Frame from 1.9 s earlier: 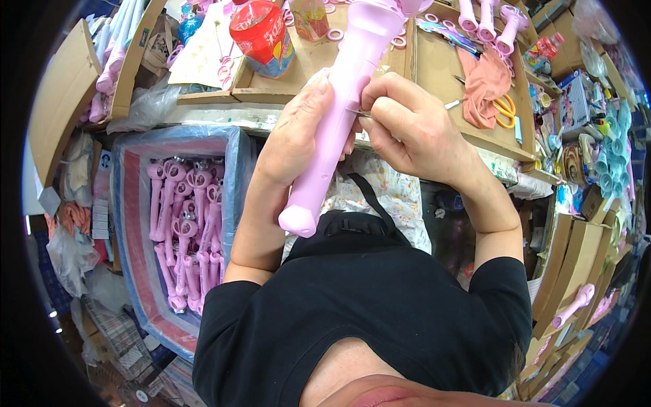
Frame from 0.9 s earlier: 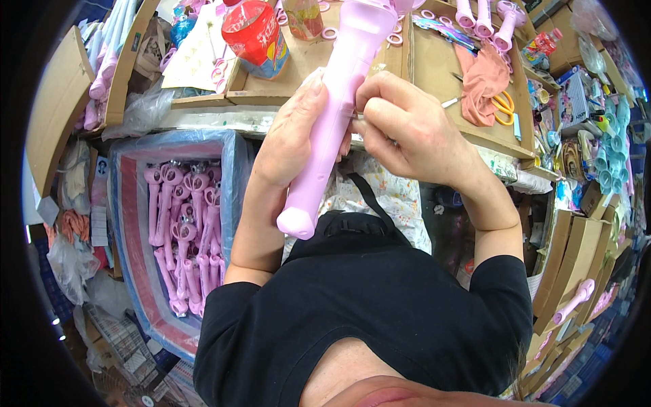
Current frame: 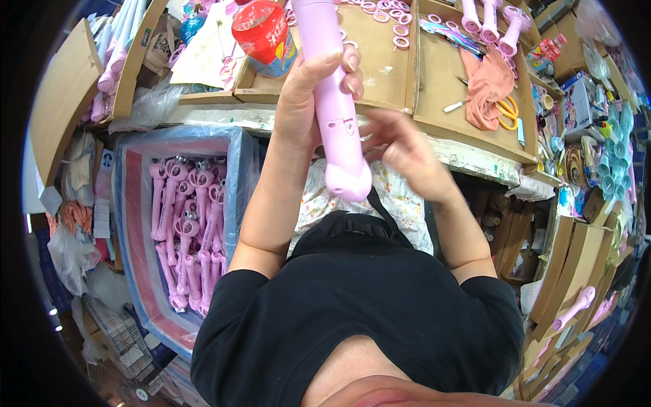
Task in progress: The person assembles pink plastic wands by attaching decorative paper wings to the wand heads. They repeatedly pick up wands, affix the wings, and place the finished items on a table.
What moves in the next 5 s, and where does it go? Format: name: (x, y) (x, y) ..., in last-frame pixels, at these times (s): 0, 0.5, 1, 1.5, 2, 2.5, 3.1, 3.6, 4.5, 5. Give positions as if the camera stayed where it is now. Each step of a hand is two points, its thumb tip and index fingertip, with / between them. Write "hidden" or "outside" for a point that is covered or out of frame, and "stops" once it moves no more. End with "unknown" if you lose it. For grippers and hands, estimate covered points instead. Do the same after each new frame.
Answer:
pink magic wand with silver crown: (323, 51) (230, 69) (237, 86) (241, 73) (290, 68) (338, 93) outside (498, 5) (359, 25) (277, 93)
left hand: (324, 52)/(343, 33) (261, 50)/(260, 24) (235, 78)/(229, 53) (272, 89)/(271, 41) (319, 101)/(322, 53) (363, 136)/(368, 99) (350, 119)/(349, 80) (217, 151)/(212, 135) (343, 60)/(319, 29) (303, 101)/(293, 71)
right hand: (383, 145)/(368, 119) (363, 128)/(383, 94) (360, 132)/(378, 83) (333, 185)/(336, 146) (321, 194)/(320, 154) (326, 177)/(326, 150) (387, 102)/(394, 86) (484, 23)/(481, 31) (376, 142)/(388, 113) (434, 34)/(437, 32)

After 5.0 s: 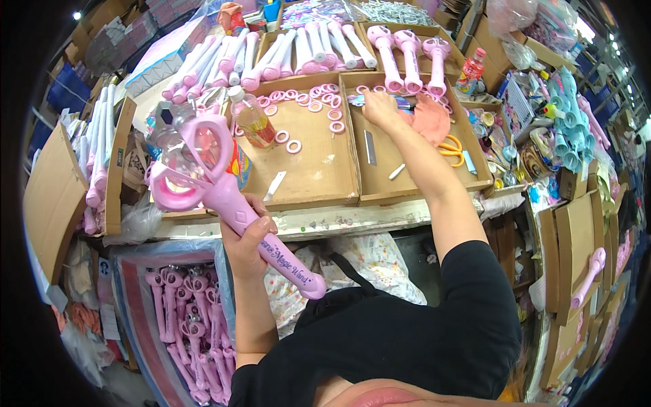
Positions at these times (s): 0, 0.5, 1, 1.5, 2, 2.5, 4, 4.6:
pink magic wand with silver crown: (239, 216) (258, 228) (248, 231) (254, 239) (265, 246) (264, 251) (264, 238) (266, 243)
purple and blue decorative wing: (361, 100) (370, 96) (353, 92) (294, 178) (286, 175) (290, 186) (323, 159) (323, 158)
left hand: (260, 219)/(247, 193) (192, 260)/(230, 174) (189, 210)/(230, 173) (181, 225)/(228, 179) (193, 214)/(236, 178) (199, 222)/(245, 189) (223, 212)/(221, 173) (200, 202)/(228, 168)
right hand: (366, 104)/(368, 100) (363, 99)/(362, 109) (371, 95)/(373, 100) (334, 173)/(335, 165) (278, 184)/(279, 190) (272, 202)/(273, 211) (282, 191)/(280, 194) (274, 203)/(273, 205)

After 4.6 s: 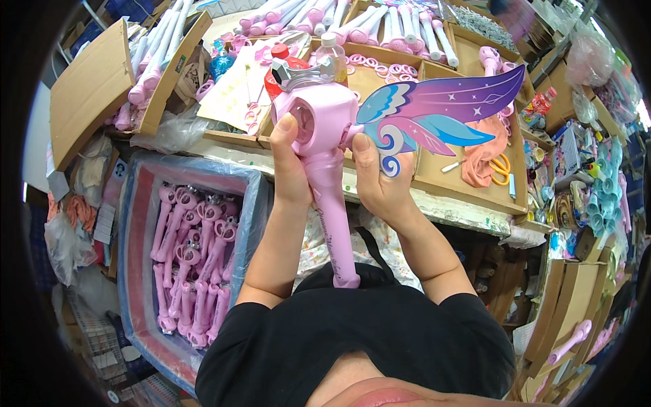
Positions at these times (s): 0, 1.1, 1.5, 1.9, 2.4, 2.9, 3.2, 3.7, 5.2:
pink magic wand with silver crown: (327, 181) (321, 177) (325, 182) (326, 183) (323, 178) (325, 179) (328, 181) (281, 179) (323, 179)
purple and blue decorative wing: (427, 115) (416, 160) (425, 103) (433, 129) (403, 83) (428, 104) (427, 95) (375, 121) (375, 121)
small white-handled tool: (451, 167) (451, 167) (451, 167) (451, 167) (451, 167) (451, 167) (451, 167) (451, 167) (350, 144)
left hand: (277, 116)/(313, 98) (261, 104)/(296, 88) (285, 117)/(317, 102) (292, 124)/(311, 105) (287, 105)/(318, 90) (283, 106)/(314, 92) (279, 109)/(311, 99) (224, 127)/(263, 104) (266, 119)/(332, 109)
right hand: (353, 143)/(349, 146) (343, 164)/(346, 161) (357, 140)/(353, 148) (352, 147)/(349, 145) (359, 135)/(356, 147) (371, 133)/(361, 137) (377, 122)/(367, 137) (457, 141)/(455, 134) (361, 152)/(372, 147)

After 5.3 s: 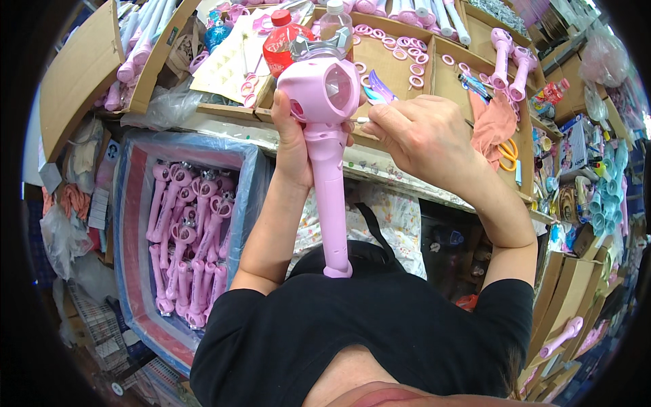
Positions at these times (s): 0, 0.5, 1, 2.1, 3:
purple and blue decorative wing: (378, 89) (378, 89) (378, 89) (378, 89) (433, 55)
small white-handled tool: (362, 120) (367, 123) (369, 121) (406, 113) (489, 125)
left hand: (267, 90)/(340, 83) (265, 90)/(341, 79) (248, 91)/(337, 70) (279, 82)/(343, 87) (300, 81)/(333, 78)
right hand: (372, 130)/(382, 123) (373, 132)/(388, 130) (379, 131)/(390, 126) (411, 110)/(414, 113) (403, 96)/(389, 98)

